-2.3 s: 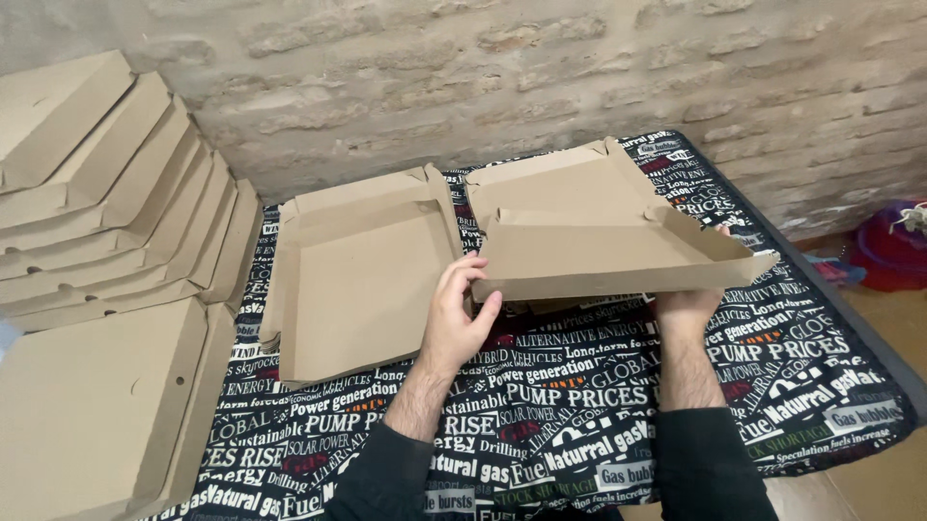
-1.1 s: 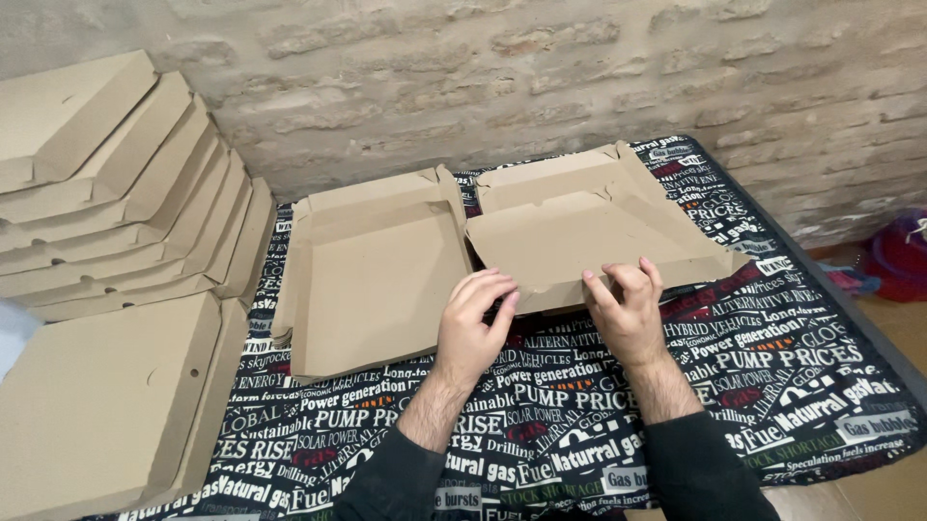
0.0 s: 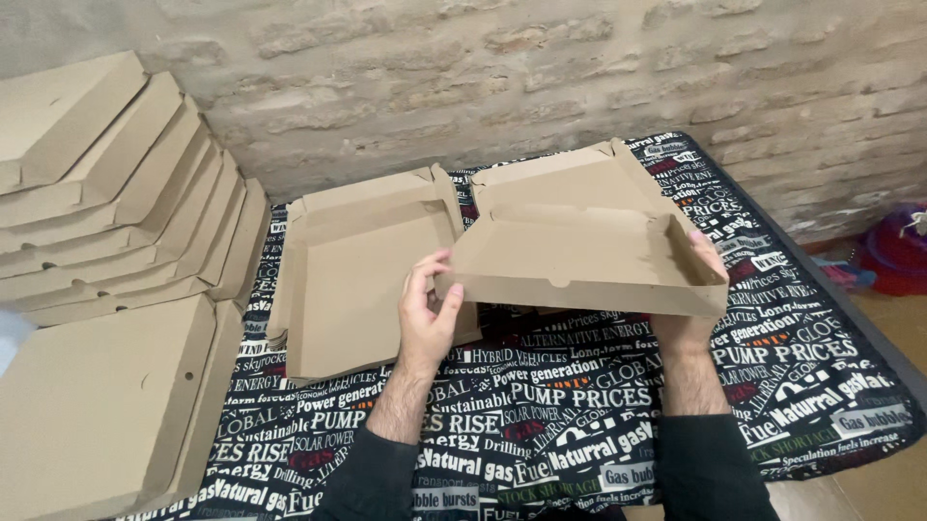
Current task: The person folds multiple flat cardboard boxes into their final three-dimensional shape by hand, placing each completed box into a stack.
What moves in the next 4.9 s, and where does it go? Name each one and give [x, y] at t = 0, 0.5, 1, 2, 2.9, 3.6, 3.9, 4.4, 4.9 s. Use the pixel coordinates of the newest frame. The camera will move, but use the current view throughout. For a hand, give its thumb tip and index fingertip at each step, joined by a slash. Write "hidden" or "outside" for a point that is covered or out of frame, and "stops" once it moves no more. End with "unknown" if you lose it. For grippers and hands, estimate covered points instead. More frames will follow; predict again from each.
cardboard pizza box lid: [582, 260] [577, 251] [576, 249] [602, 266] [565, 264] [564, 265] [566, 261] [566, 263] [564, 252]
left hand: [459, 285]/[448, 274] [526, 315]/[519, 301] [520, 302]/[513, 295] [476, 295]/[463, 289] [545, 350]/[534, 344] [532, 327]/[530, 323] [541, 323]/[542, 322] [563, 346]/[544, 301] [589, 366]/[568, 340]
right hand: [656, 259]/[705, 242] [594, 284]/[587, 277] [599, 284]/[591, 273] [668, 250]/[732, 231] [622, 271]/[624, 264] [612, 274]/[622, 267] [620, 273]/[619, 269] [619, 273]/[626, 270] [702, 260]/[663, 258]

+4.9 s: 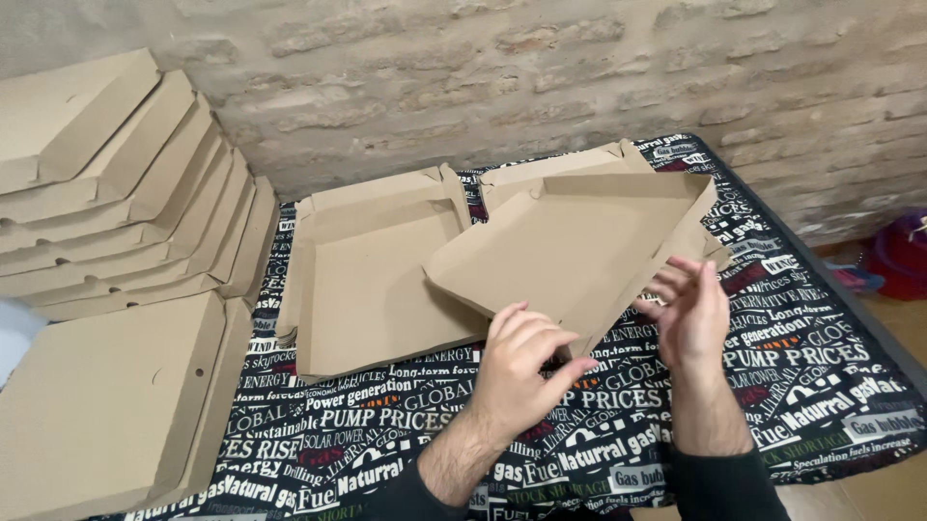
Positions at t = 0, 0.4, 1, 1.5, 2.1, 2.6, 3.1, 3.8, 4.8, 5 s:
cardboard pizza box lid: [572, 253] [553, 257] [591, 128] [406, 153] [340, 229] [373, 278] [394, 278] [391, 287] [82, 433] [87, 414]
left hand: [598, 368]/[577, 341] [606, 396]/[597, 375] [347, 378]/[287, 333] [346, 376]/[306, 343] [344, 377]/[310, 347] [337, 375]/[277, 342] [340, 382]/[317, 340] [297, 354]/[267, 356] outside outside
right hand: [712, 263]/[672, 260] [638, 275]/[634, 269] [612, 180]/[631, 152] [450, 200]/[450, 151] [367, 239]/[350, 209] [394, 348]/[367, 326] [436, 366]/[425, 328] [485, 311]/[495, 290] [493, 306]/[481, 317] [490, 320]/[481, 325]

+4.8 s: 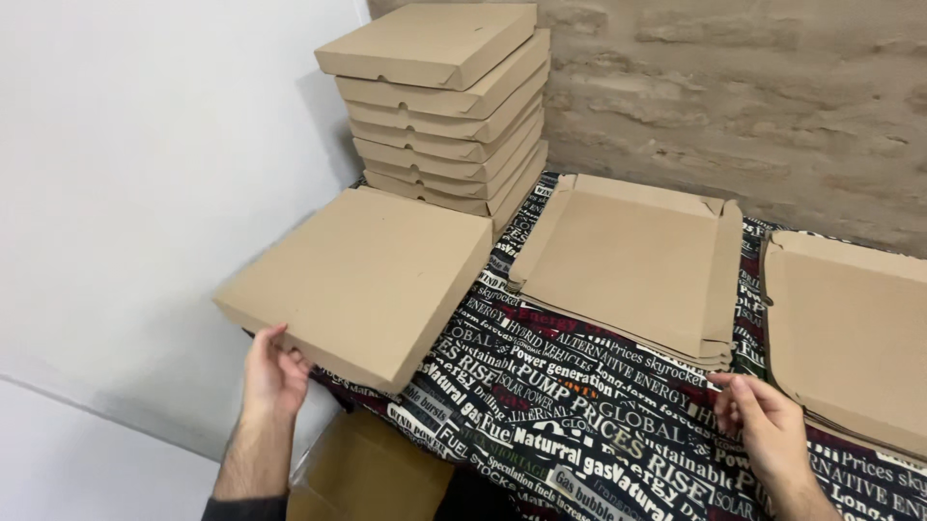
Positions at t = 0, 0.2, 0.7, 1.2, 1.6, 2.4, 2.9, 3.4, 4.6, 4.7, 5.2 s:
cardboard pizza box lid: [362, 278] [365, 265] [376, 249] stops
cardboard pizza box base: [633, 263] [633, 263] [633, 263] [633, 263] [635, 257] [690, 299] [701, 306] [711, 316] [728, 316] stops
left hand: [284, 329]/[280, 330] [296, 304]/[298, 301] [419, 297]/[404, 323] [644, 348]/[649, 326] [654, 334]/[652, 334] [651, 363]/[646, 349] [654, 369]/[652, 372] [639, 434]/[637, 351] [666, 391]/[661, 382] [669, 392]/[664, 384] [683, 401]/[681, 385]
right hand: [735, 378]/[710, 380] [722, 390]/[705, 387] [691, 400]/[684, 392] [677, 410]/[674, 403] [677, 414]/[673, 405] [775, 381]/[778, 378] [759, 367]/[737, 385] [777, 369]/[779, 374] [770, 372]/[783, 374] [772, 373]/[787, 374] [759, 372]/[748, 364]

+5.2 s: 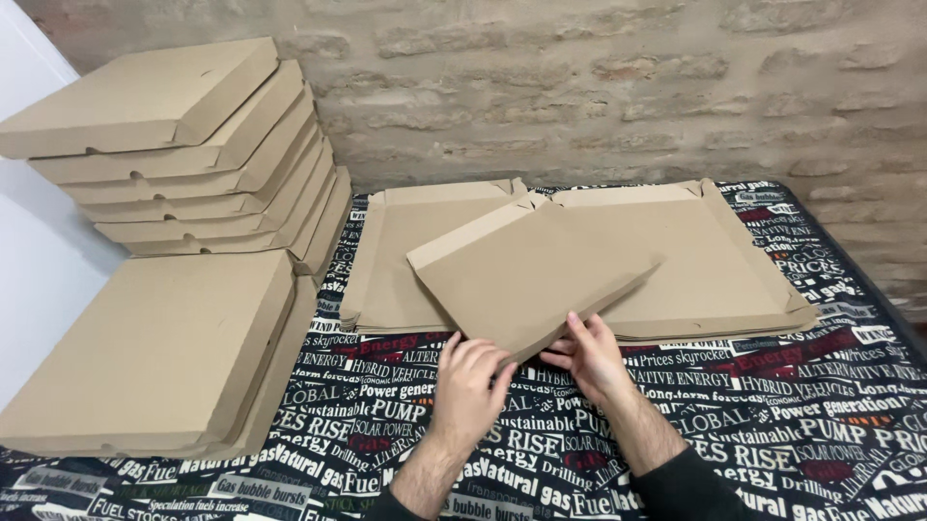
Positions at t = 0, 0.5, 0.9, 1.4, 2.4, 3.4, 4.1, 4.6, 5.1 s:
cardboard pizza box base: [529, 275] [557, 277] [530, 301] [554, 275] [551, 290] [548, 289] [543, 294] [527, 329] [509, 305]
left hand: [517, 367]/[513, 353] [453, 345]/[384, 301] [449, 361]/[420, 315] [507, 375]/[503, 351] [448, 369]/[446, 357] [474, 366]/[474, 358] [411, 323]/[401, 316] [444, 380]/[399, 322] [438, 372]/[394, 341]
right hand: [569, 314]/[562, 310] [649, 297]/[634, 304] [637, 290]/[620, 299] [600, 311]/[604, 309] [703, 302]/[629, 281] [673, 291]/[641, 283] [683, 293]/[653, 280] [640, 287]/[625, 296] [608, 300]/[606, 287]

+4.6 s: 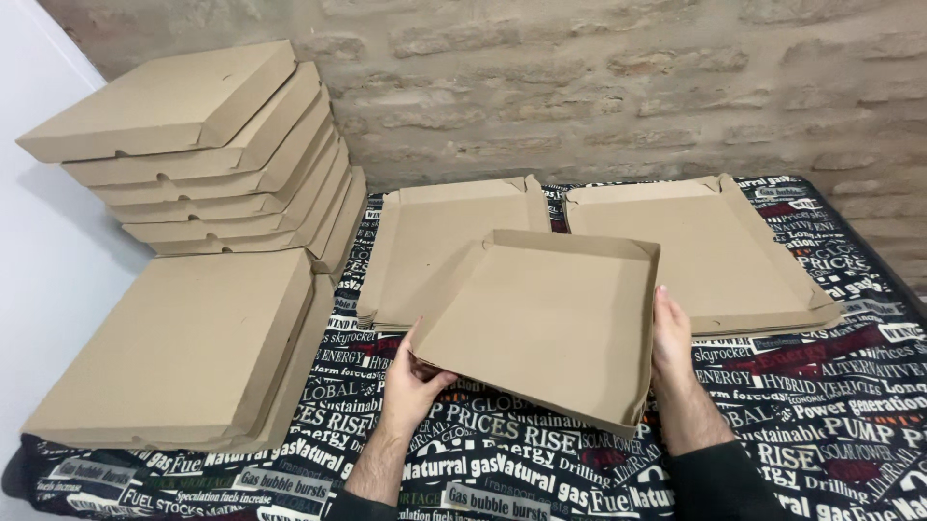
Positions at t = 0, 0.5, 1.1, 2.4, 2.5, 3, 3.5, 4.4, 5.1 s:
cardboard pizza box base: [543, 326] [524, 302] [525, 303] [492, 276] [484, 279] [467, 282] stops
cardboard pizza box lid: [702, 250] [702, 250] [702, 250] [702, 250] [702, 250] [702, 250] [694, 251] [718, 238] [716, 281]
left hand: [461, 376]/[416, 319] [455, 369]/[411, 338] [461, 381]/[423, 371] [425, 346]/[397, 344] [421, 343]/[388, 336] [443, 335]/[408, 312] [636, 348]/[630, 334] [646, 293]/[639, 293] [681, 387]/[661, 348]
right hand: [658, 283]/[643, 292] [625, 296]/[624, 284] [625, 301]/[632, 292] [576, 335]/[583, 307] [567, 343]/[574, 313] [547, 358]/[548, 321] [714, 316]/[711, 322] [714, 338]/[708, 341] [759, 325]/[748, 325]

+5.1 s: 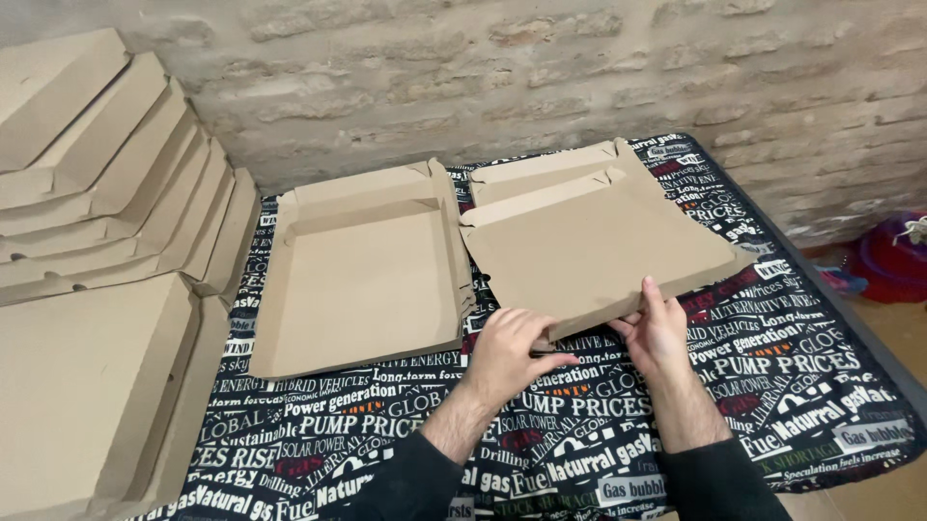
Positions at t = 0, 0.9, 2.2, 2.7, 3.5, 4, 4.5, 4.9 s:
cardboard pizza box lid: [597, 253] [590, 253] [525, 241] [528, 239] [513, 251] [482, 284] [517, 255] [516, 253]
left hand: [578, 360]/[558, 324] [530, 334]/[516, 317] [479, 365]/[461, 338] [464, 356]/[457, 357] [430, 347]/[426, 340] [372, 332]/[348, 305] [470, 361]/[464, 357] [465, 355]/[459, 348]
right hand: [652, 283]/[645, 284] [623, 290]/[626, 288] [574, 284]/[565, 277] [572, 286]/[565, 276] [637, 294]/[573, 253] [577, 275]/[560, 278] [568, 289]/[571, 283] [564, 289]/[567, 280]

